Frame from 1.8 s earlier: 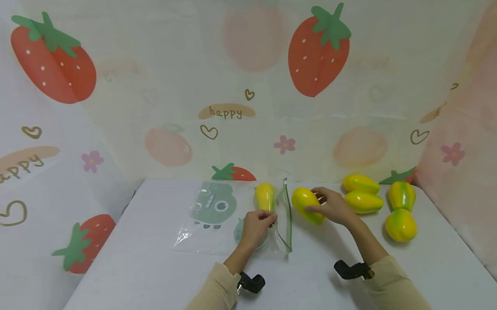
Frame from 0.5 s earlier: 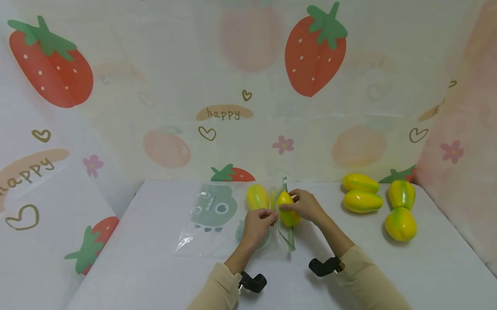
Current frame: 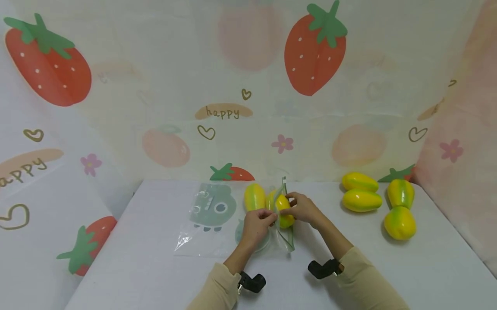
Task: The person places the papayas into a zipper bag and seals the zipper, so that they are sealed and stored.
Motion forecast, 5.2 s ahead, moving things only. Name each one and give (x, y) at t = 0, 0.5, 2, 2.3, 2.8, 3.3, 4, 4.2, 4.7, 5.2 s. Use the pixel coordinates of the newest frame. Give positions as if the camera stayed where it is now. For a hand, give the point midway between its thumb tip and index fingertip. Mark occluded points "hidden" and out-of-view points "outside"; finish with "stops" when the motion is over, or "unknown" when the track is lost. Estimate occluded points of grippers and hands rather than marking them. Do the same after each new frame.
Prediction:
yellow-green papaya: (255, 199) (253, 199) (239, 200) stops
yellow-green papaya: (282, 209) (278, 206) (262, 200) stops
right hand: (278, 201) (277, 199) (271, 199) (275, 198) (286, 195) (301, 191) (322, 189) (326, 189) (339, 195) (346, 195)

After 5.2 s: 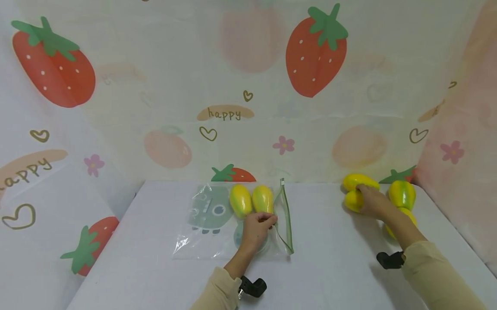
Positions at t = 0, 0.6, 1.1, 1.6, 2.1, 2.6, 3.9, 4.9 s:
yellow-green papaya: (360, 202) (360, 202) (360, 202) (359, 200) (353, 201) (344, 205) (313, 205) (289, 210)
right hand: (347, 195) (347, 196) (350, 197) (351, 196) (344, 195) (335, 197) (306, 197) (282, 201)

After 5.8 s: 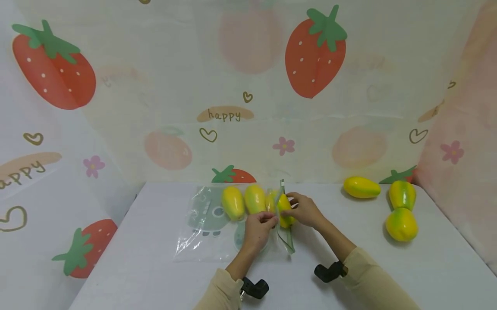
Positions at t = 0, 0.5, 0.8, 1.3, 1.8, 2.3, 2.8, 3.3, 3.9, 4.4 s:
yellow-green papaya: (234, 203) (229, 203) (228, 203) (224, 203) stops
yellow-green papaya: (256, 201) (252, 201) (250, 200) (246, 200) stops
yellow-green papaya: (280, 208) (274, 204) (271, 203) (267, 199) stops
right hand: (279, 200) (275, 198) (275, 199) (272, 197) (274, 199) (289, 189) (308, 181) (322, 178) (332, 177) (338, 178)

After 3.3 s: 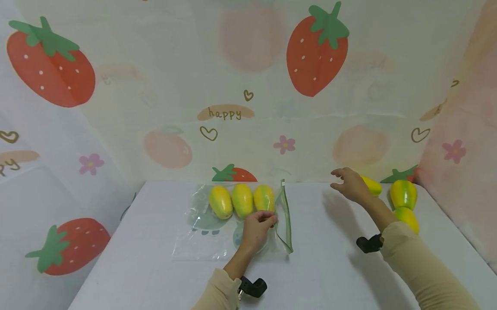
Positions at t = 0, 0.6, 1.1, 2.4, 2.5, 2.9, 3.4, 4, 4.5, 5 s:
yellow-green papaya: (367, 186) (367, 186) (359, 187) (358, 185) (358, 185) (358, 185) (358, 186) (357, 186) (354, 188) (350, 194)
right hand: (323, 178) (333, 176) (339, 177) (346, 182) (346, 183) (347, 182) (347, 182) (346, 182) (343, 185) (339, 187)

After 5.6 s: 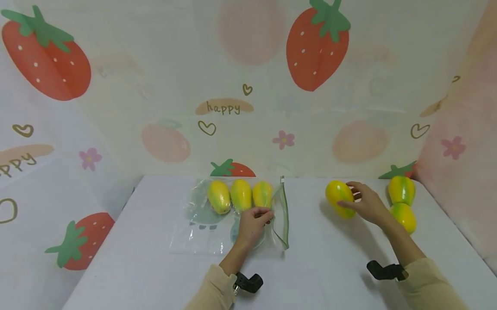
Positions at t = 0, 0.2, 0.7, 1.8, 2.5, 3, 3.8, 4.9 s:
yellow-green papaya: (219, 197) (219, 197) (219, 197) (219, 197) (219, 197) (219, 197) (213, 198) (205, 199)
yellow-green papaya: (241, 196) (241, 196) (241, 196) (241, 196) (241, 196) (241, 196) (234, 197) (228, 196)
yellow-green papaya: (262, 196) (262, 196) (262, 196) (262, 196) (262, 196) (262, 196) (257, 196) (249, 196)
yellow-green papaya: (341, 199) (338, 200) (331, 203) (314, 204) (303, 204) (293, 206) (281, 206) (272, 199)
right hand: (332, 190) (330, 191) (323, 193) (308, 194) (297, 193) (286, 195) (276, 196) (274, 194)

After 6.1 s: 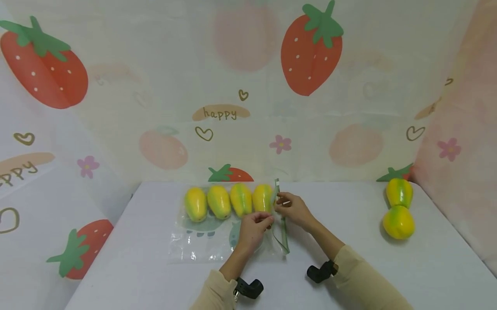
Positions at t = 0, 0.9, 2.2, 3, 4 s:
right hand: (271, 197) (296, 192) (350, 184) (382, 197) (389, 213)

